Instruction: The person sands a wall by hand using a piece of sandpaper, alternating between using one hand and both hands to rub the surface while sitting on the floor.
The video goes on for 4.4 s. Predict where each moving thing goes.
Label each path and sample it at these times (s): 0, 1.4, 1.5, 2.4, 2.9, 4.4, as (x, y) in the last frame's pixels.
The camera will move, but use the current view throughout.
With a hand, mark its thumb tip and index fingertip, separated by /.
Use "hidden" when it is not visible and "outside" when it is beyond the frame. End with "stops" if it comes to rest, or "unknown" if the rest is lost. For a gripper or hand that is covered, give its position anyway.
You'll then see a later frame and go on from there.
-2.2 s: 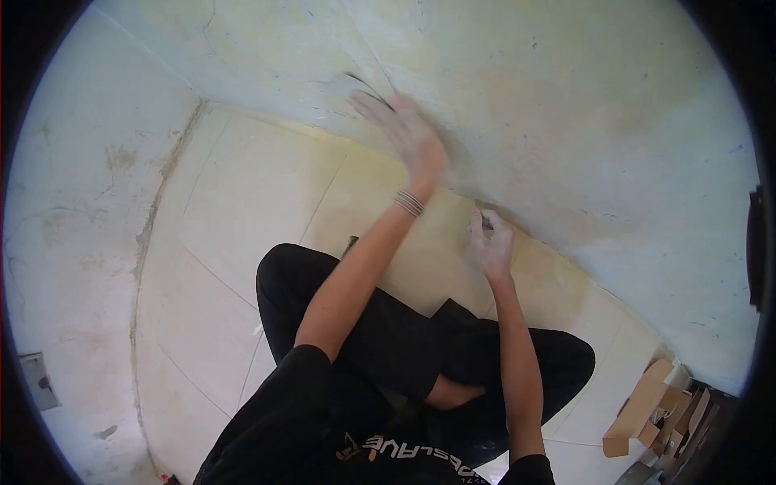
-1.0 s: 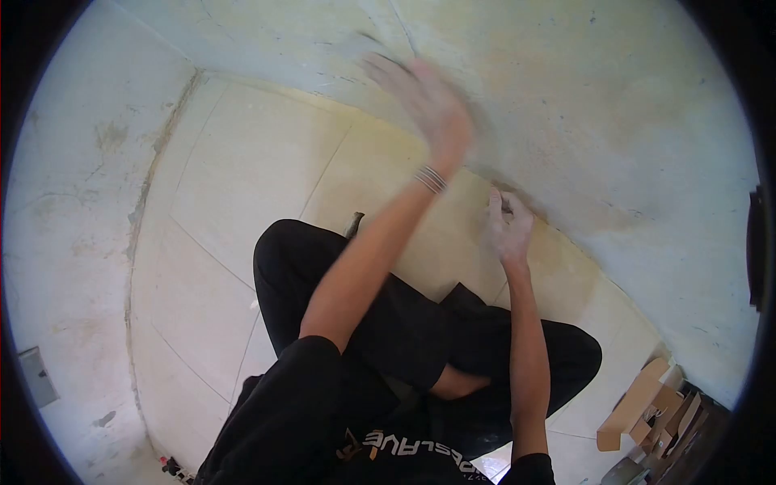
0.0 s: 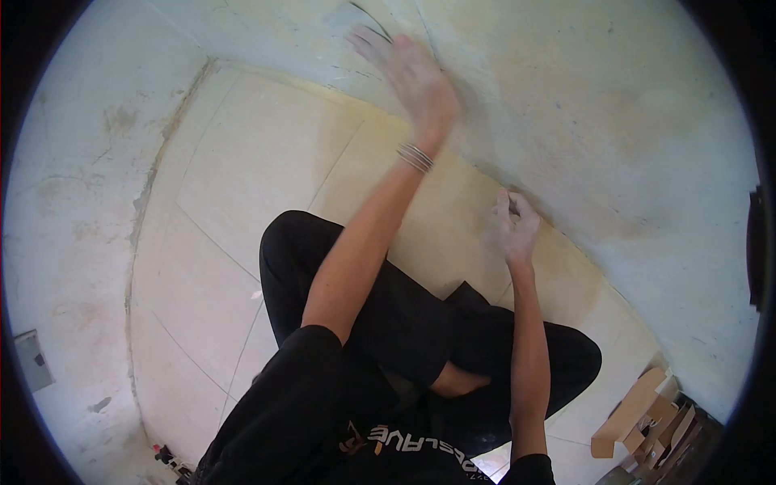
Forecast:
gray sandpaper sheet: (356, 24) (378, 53) (437, 88) (441, 88) (458, 97) (439, 84)
left hand: (436, 51)/(378, 38) (459, 72)/(400, 64) (497, 108)/(439, 86) (502, 108)/(438, 87) (515, 123)/(453, 95) (498, 102)/(437, 82)

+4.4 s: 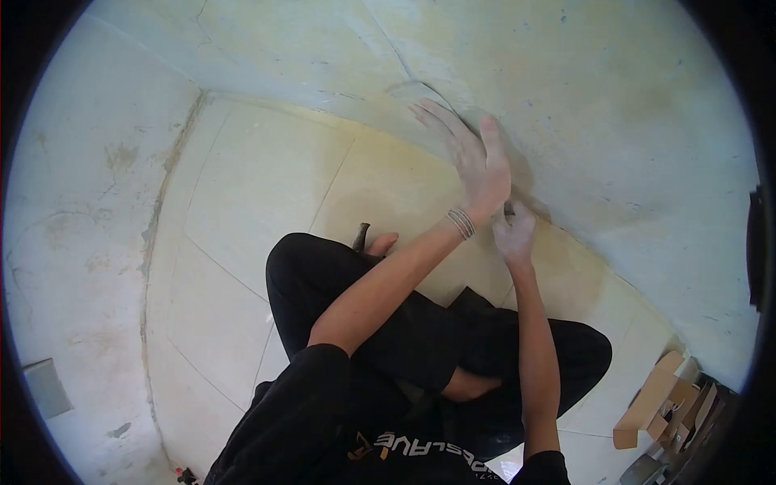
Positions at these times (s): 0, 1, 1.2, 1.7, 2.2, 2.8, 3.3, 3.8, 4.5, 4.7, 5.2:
gray sandpaper sheet: (415, 98) (382, 76) (378, 78) (410, 94) (435, 106) (421, 94) (402, 79) (375, 70) (436, 103) (389, 77) (373, 71)
left hand: (474, 108)/(414, 96) (444, 86)/(385, 79) (446, 90)/(386, 83) (463, 107)/(409, 96) (498, 126)/(434, 103) (492, 113)/(424, 94) (468, 101)/(408, 87) (457, 85)/(387, 77) (497, 120)/(432, 101) (461, 89)/(396, 83) (452, 81)/(385, 79)

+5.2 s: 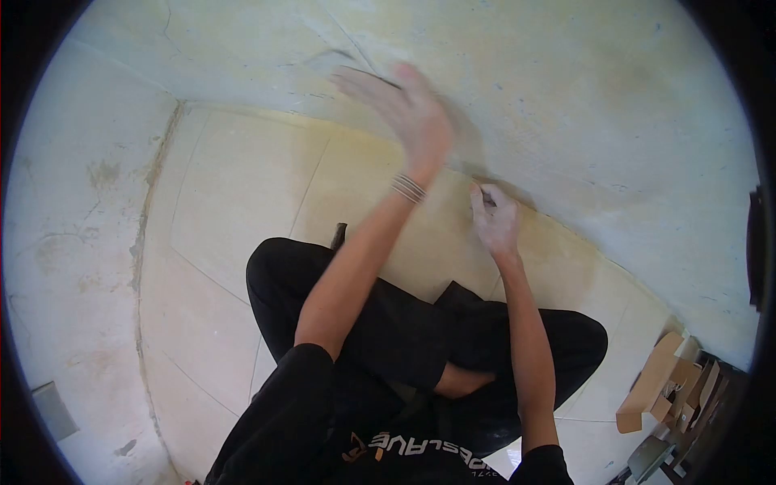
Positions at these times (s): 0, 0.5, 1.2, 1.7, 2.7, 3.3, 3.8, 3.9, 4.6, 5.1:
gray sandpaper sheet: (336, 68) (322, 71) (402, 100) (404, 95) (384, 88) (326, 69) (322, 68) (325, 73) (384, 90) (396, 88)
left hand: (418, 71)/(350, 75) (400, 66)/(339, 76) (464, 108)/(397, 97) (475, 113)/(402, 96) (463, 97)/(383, 88) (413, 66)/(341, 74) (401, 64)/(340, 76) (408, 70)/(347, 80) (464, 101)/(386, 90) (470, 104)/(392, 88)

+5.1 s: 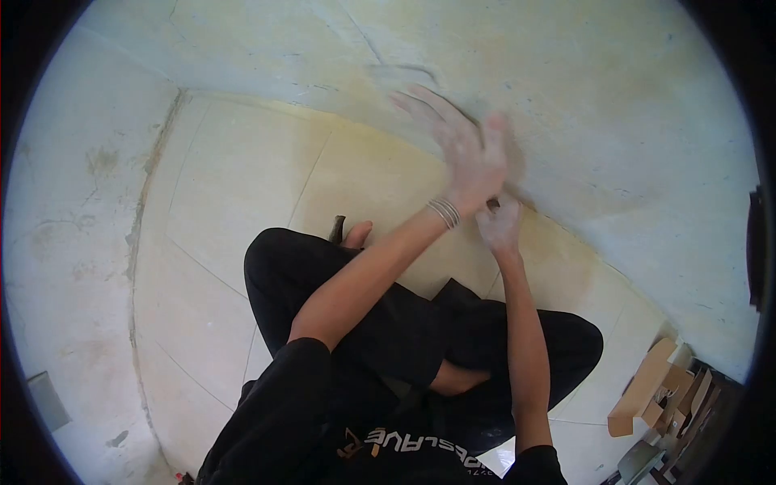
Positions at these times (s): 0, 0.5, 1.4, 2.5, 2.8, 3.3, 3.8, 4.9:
gray sandpaper sheet: (404, 82) (369, 64) (427, 95) (370, 64) (416, 90) (415, 92) (398, 87) (401, 89)
left hand: (478, 102)/(399, 82) (454, 82)/(378, 72) (505, 122)/(422, 92) (474, 88)/(382, 71) (503, 118)/(413, 90) (493, 115)/(412, 94) (475, 101)/(398, 88) (473, 104)/(402, 88)

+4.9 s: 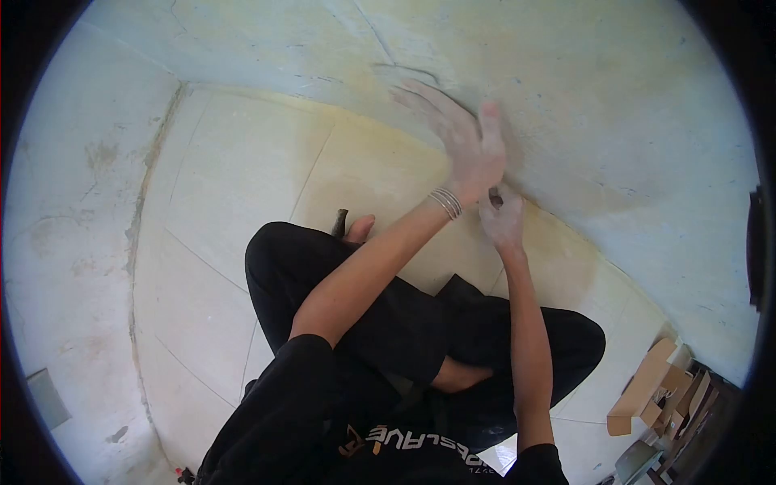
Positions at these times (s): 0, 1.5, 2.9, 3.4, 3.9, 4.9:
gray sandpaper sheet: (407, 81) (417, 83) (420, 61) (374, 39) (362, 40) (394, 56)
left hand: (481, 98)/(408, 80) (500, 105)/(415, 83) (483, 94)/(411, 63) (468, 70)/(380, 46) (462, 66)/(373, 46) (482, 81)/(389, 54)

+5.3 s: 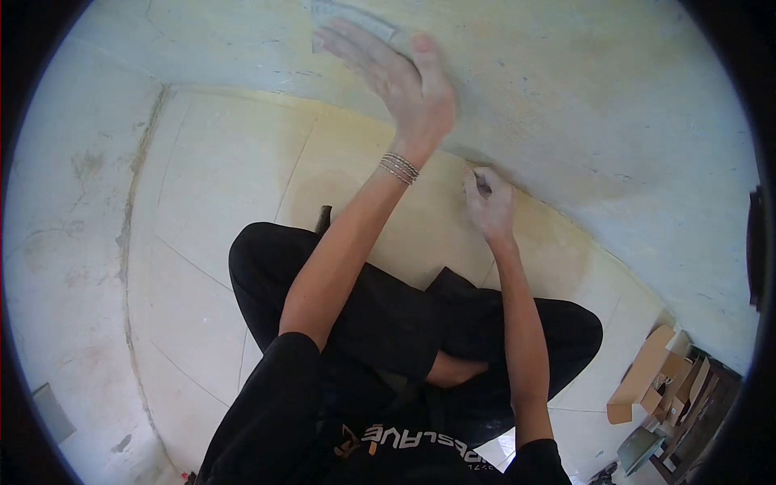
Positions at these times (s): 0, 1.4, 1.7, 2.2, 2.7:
gray sandpaper sheet: (352, 27) (430, 25) (363, 59) (400, 41) (386, 15)
left hand: (458, 51)/(354, 28) (511, 79)/(410, 12) (435, 54)/(355, 49) (476, 67)/(380, 39) (452, 50)/(361, 18)

